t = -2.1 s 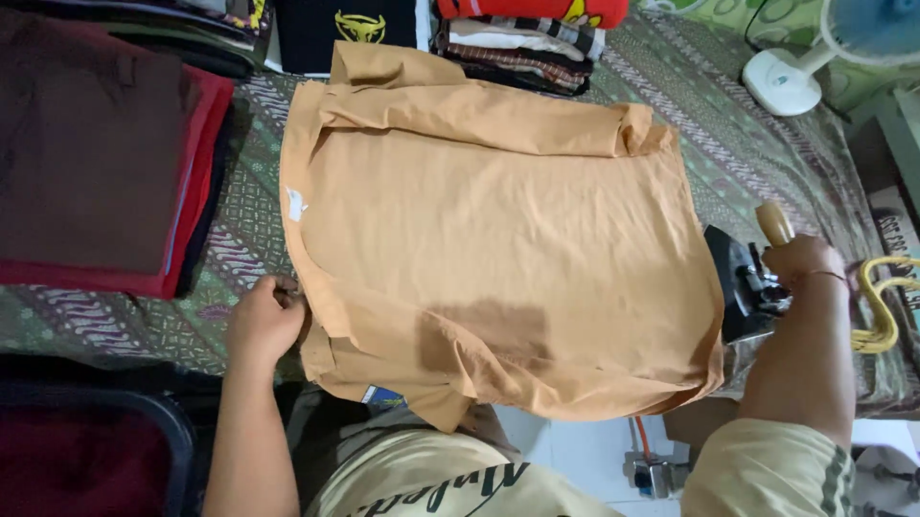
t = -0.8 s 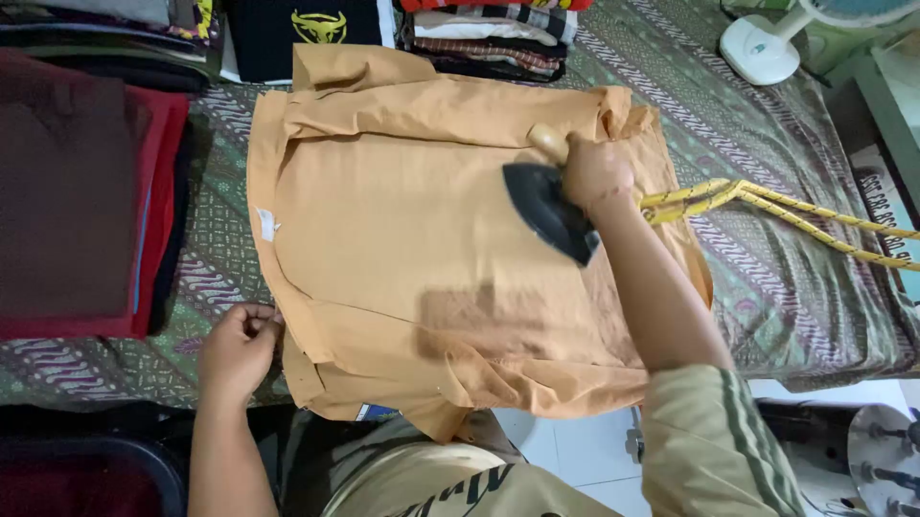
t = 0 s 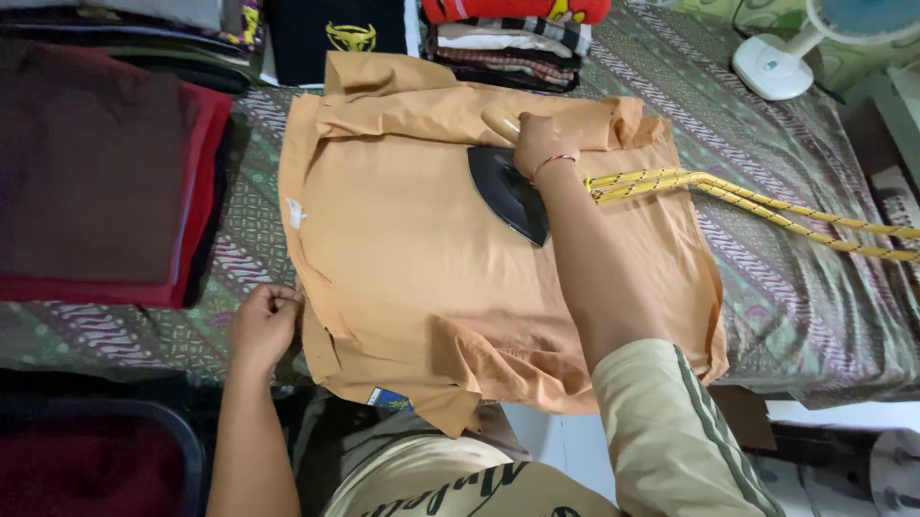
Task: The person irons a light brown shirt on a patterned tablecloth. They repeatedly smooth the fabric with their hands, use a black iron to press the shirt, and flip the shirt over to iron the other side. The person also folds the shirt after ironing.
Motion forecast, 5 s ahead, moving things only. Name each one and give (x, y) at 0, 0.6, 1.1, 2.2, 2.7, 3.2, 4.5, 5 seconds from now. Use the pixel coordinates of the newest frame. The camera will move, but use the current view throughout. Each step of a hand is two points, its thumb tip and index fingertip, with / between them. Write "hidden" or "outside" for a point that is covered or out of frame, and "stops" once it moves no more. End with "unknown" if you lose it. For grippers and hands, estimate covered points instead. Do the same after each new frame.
light brown shirt: (486, 256) (487, 254) (488, 263) (496, 247) (497, 247) (509, 255) (481, 247) (488, 255)
black iron with wooden handle: (512, 184) (468, 180) (473, 233) (432, 155) (406, 173) (357, 214) (642, 211) (621, 257)
left hand: (296, 305)/(296, 302) (298, 300)/(294, 299) (302, 301)/(294, 295) (308, 303)/(303, 299) (306, 302)/(301, 298) (302, 303)/(297, 302) (294, 265)/(279, 269) (397, 176)/(391, 140)
right hand: (521, 144)/(523, 130) (478, 139)/(465, 126) (489, 198)/(472, 186) (441, 105)/(436, 106) (411, 121)/(407, 117) (360, 166)/(357, 168) (670, 177)/(673, 174) (643, 243)/(641, 220)

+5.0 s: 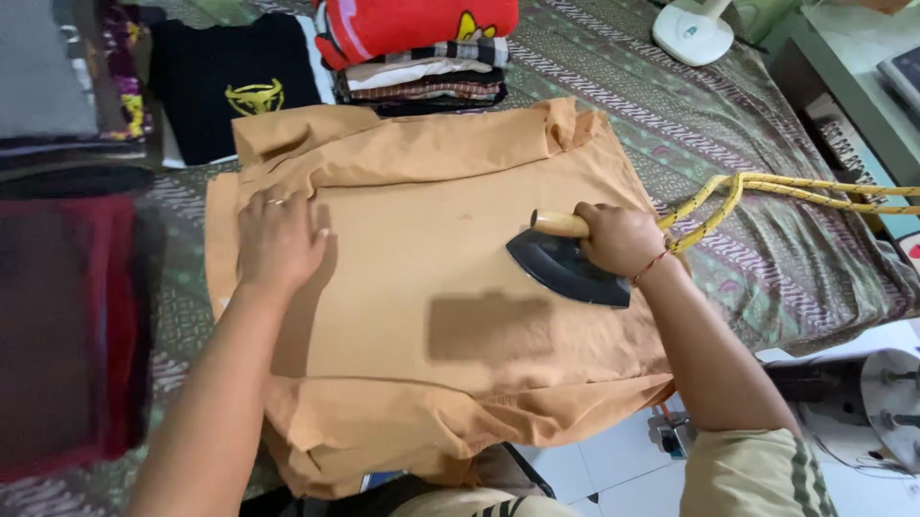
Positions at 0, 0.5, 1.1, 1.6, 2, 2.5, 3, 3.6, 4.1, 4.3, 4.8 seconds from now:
light brown shirt: (438, 287) (429, 280) (429, 266) (439, 275) (447, 273) (447, 279) (434, 273) (450, 278) (450, 272) (449, 269) (468, 277)
black iron with wooden handle: (571, 260) (550, 211) (526, 159) (496, 158) (453, 170) (406, 189) (363, 198) (353, 218) (311, 206) (289, 213) (286, 237)
left hand: (321, 233)/(303, 198) (375, 159)/(365, 153) (349, 108)/(339, 107) (292, 156)/(254, 153) (227, 166)/(218, 188) (245, 181)/(236, 181) (252, 183)/(205, 178) (214, 209)/(166, 200) (199, 211)/(179, 214) (201, 209)/(176, 213) (262, 395)/(250, 388)
right hand: (589, 242)/(582, 218) (570, 187)/(563, 167) (541, 122)/(543, 113) (510, 113)/(513, 110) (456, 121)/(456, 117) (402, 142)/(403, 137) (356, 147)/(355, 143) (352, 168)/(350, 170) (301, 150)/(304, 159) (280, 157)/(285, 164) (282, 188)/(280, 193)

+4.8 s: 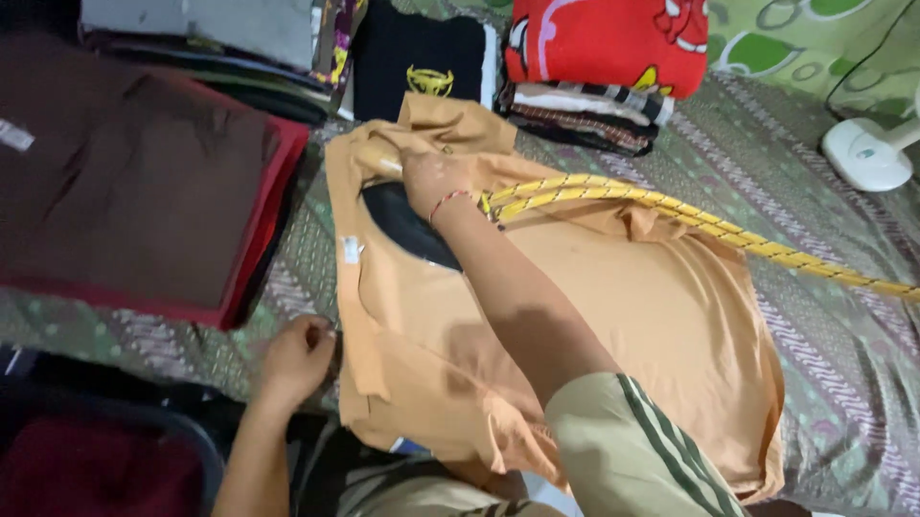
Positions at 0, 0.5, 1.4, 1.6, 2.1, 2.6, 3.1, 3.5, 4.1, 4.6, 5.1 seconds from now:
light brown shirt: (546, 309) (551, 315) (546, 327) (542, 321) (533, 327) (512, 303) (510, 309) (523, 313) (513, 311) stops
black iron with wooden handle: (405, 213) (410, 232) (459, 365) (504, 370) (634, 283) (640, 287) (622, 405) (573, 413) (643, 390) (746, 349) (659, 418)
left hand: (334, 337)/(325, 328) (346, 372)/(342, 366) (322, 362)/(304, 362) (342, 337)/(323, 333) (434, 348)/(414, 327) (527, 454)/(531, 424) (521, 486)/(529, 456) (397, 340)/(392, 326) (387, 339)/(377, 320) (373, 330)/(336, 300) (369, 344)/(342, 309)
right hand: (420, 171)/(416, 174) (420, 182)/(415, 189) (452, 335)/(438, 328) (515, 333)/(501, 323) (663, 247)/(659, 238) (669, 262)/(663, 245) (646, 398)/(629, 371) (583, 389)/(584, 387) (666, 356)/(670, 342) (791, 330)/(794, 318) (689, 406)/(680, 385)

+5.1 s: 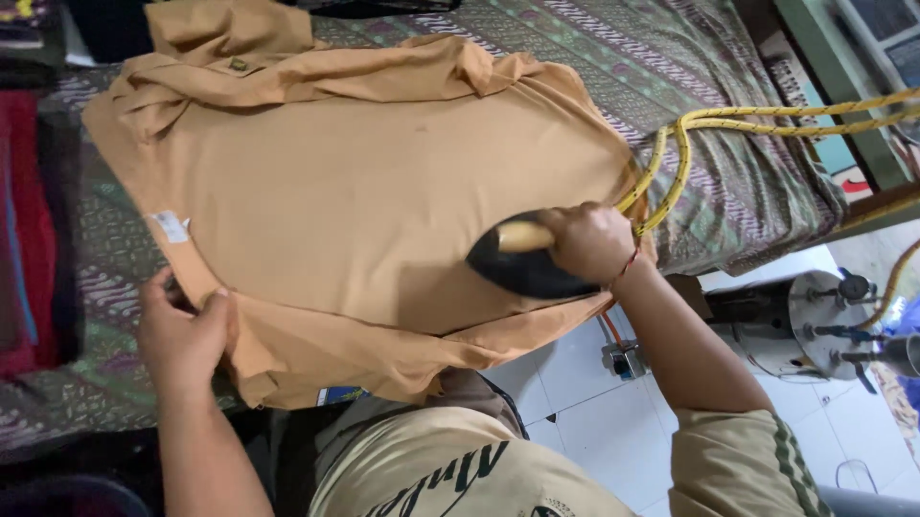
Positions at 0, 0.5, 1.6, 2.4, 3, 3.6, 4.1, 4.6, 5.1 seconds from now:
light brown shirt: (367, 201) (391, 194) (383, 217) (376, 227) (380, 216) (381, 185) (365, 173) (372, 172) (377, 182)
black iron with wooden handle: (535, 256) (411, 241) (571, 177) (704, 123) stops
left hand: (221, 299)/(169, 273) (348, 343)/(343, 312) (221, 273)/(170, 253) (139, 212)/(90, 216) (128, 131)/(96, 119) (152, 146)/(124, 127) (237, 320)/(204, 324) (232, 314)/(227, 311) (246, 344)/(211, 330)
right hand: (558, 234)/(548, 219) (422, 201)/(403, 194) (591, 143)/(591, 133) (611, 95)/(611, 59) (612, 5)/outside (579, 73)/(592, 36) (601, 201)/(612, 205) (661, 209)/(664, 211) (665, 215)/(678, 209)

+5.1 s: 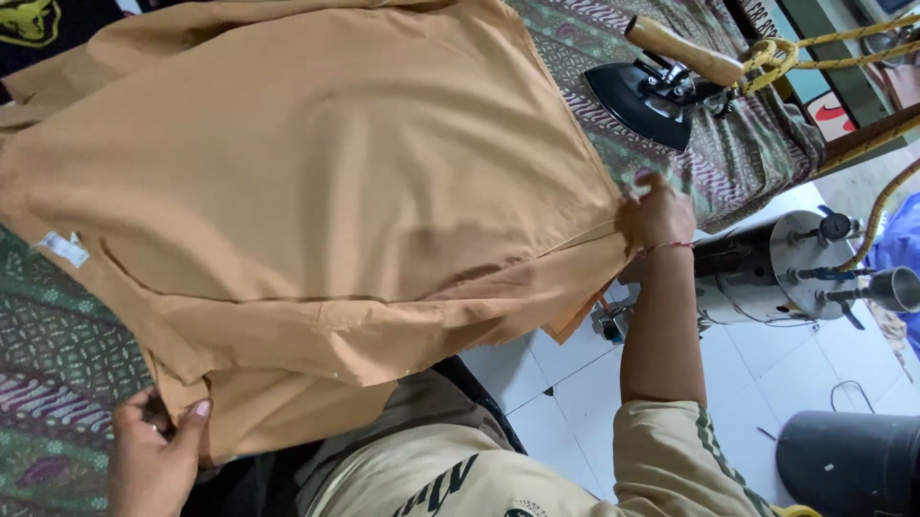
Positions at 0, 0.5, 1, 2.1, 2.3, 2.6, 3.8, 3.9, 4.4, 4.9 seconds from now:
light brown shirt: (316, 208) (311, 198) (308, 207) (324, 208) (324, 208) (310, 213) (328, 220) (325, 216) (325, 221) (323, 230)
black iron with wooden handle: (653, 92) (644, 94) (637, 126) (585, 139) (580, 129) (571, 188) (466, 269) (478, 249) (570, 200) (448, 271)
left hand: (200, 411)/(160, 402) (198, 384)/(143, 365) (209, 383)/(178, 348) (202, 403)/(152, 382) (361, 356)/(330, 305) (406, 345)/(406, 316) (198, 400)/(168, 404) (204, 394)/(184, 402) (200, 370)/(187, 386) (171, 377)/(165, 381)
right hand: (628, 194)/(641, 185) (662, 60)/(682, 48) (669, 95)/(670, 87) (601, 98)/(603, 95) (607, 98)/(598, 85) (593, 165)/(578, 146) (496, 246)/(475, 229) (511, 221)/(490, 202) (596, 185)/(586, 160) (469, 256)/(446, 231)

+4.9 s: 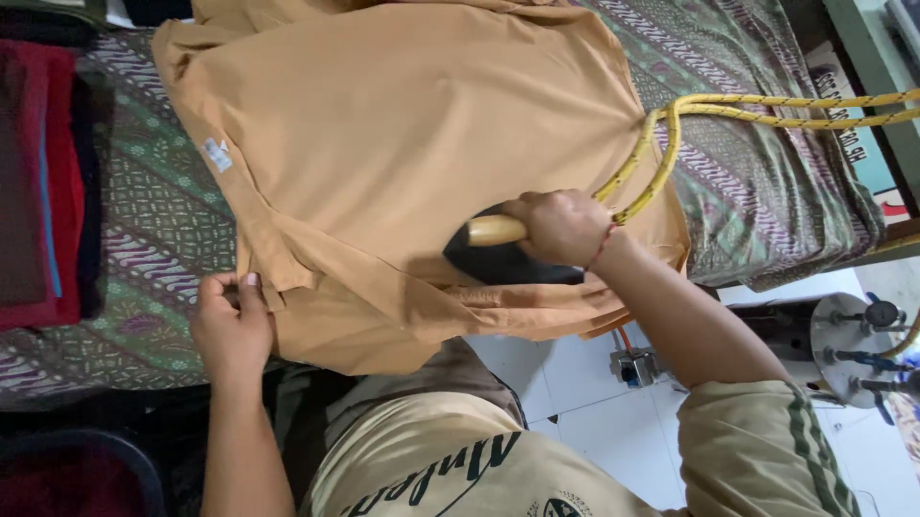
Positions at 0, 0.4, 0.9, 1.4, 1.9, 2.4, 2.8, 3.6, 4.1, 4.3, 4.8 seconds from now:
light brown shirt: (417, 180) (421, 173) (448, 173) (448, 173) (426, 169) (422, 163) (408, 164) (417, 181) (407, 219) (397, 217) (412, 213)
black iron with wooden handle: (510, 246) (437, 260) (343, 238) (471, 260) (631, 224) (650, 141) (672, 111) (705, 123) stops
left hand: (248, 280)/(241, 283) (246, 285)/(240, 289) (208, 288)/(199, 277) (237, 271)/(224, 259) (265, 253)/(241, 244) (251, 250)/(223, 243) (239, 257)/(200, 257) (229, 231)/(228, 240) (209, 371)/(176, 331) (219, 306)/(163, 283) (299, 149)/(289, 124)
right hand: (528, 241)/(512, 214) (435, 253)/(413, 237) (328, 247)/(326, 241) (468, 249)/(449, 240) (656, 206)/(646, 191) (676, 112)/(678, 96) (707, 70)/(712, 65) (679, 185)/(677, 192) (680, 271)/(686, 256) (657, 217)/(665, 206) (609, 101)/(602, 88)

